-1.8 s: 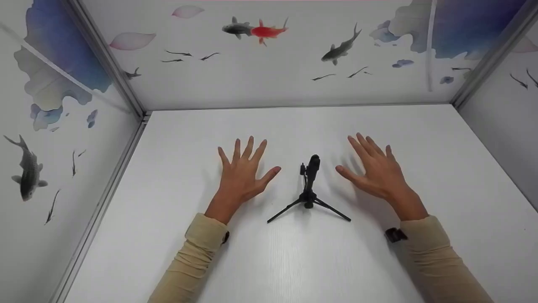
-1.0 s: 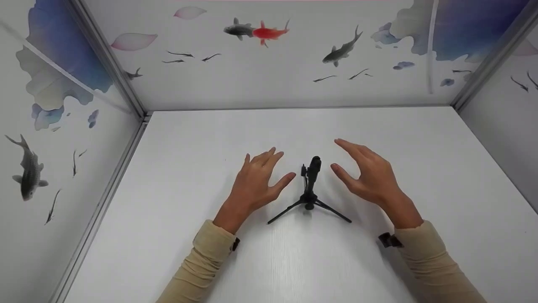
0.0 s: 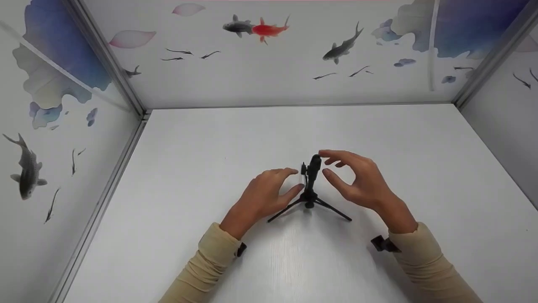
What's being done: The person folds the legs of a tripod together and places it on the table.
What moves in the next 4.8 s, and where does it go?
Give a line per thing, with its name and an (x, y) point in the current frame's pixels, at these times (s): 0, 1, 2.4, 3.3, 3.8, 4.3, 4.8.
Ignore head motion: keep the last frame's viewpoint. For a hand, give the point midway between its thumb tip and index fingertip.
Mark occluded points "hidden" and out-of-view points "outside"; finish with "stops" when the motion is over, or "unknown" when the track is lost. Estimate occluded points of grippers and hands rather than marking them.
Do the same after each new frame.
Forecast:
left hand: (303, 181) (307, 199) stops
right hand: (326, 164) (318, 175) (316, 180) stops

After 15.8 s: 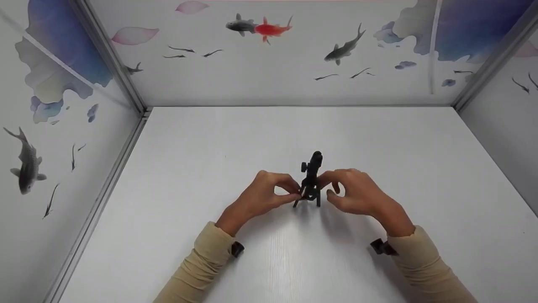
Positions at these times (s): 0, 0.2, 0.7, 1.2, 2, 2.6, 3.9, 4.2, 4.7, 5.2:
left hand: (304, 194) (303, 198) (306, 198) (308, 196) (312, 198) (313, 198) (314, 202) (314, 187) (320, 166) (296, 163)
right hand: (326, 189) (317, 199) (314, 201) (318, 204) (320, 207) (319, 210) (314, 202) (314, 203) (314, 205) (325, 200)

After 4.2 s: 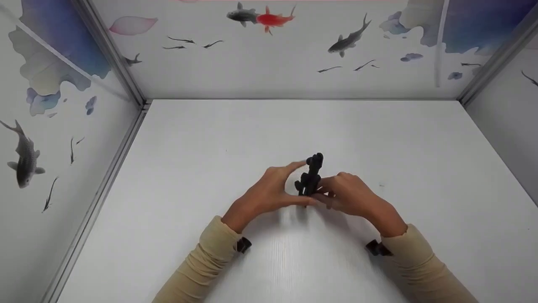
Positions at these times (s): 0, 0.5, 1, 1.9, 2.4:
left hand: (316, 182) (324, 161) (299, 158) (276, 184) (275, 187)
right hand: (316, 198) (316, 200) (327, 195) (338, 188) (337, 188)

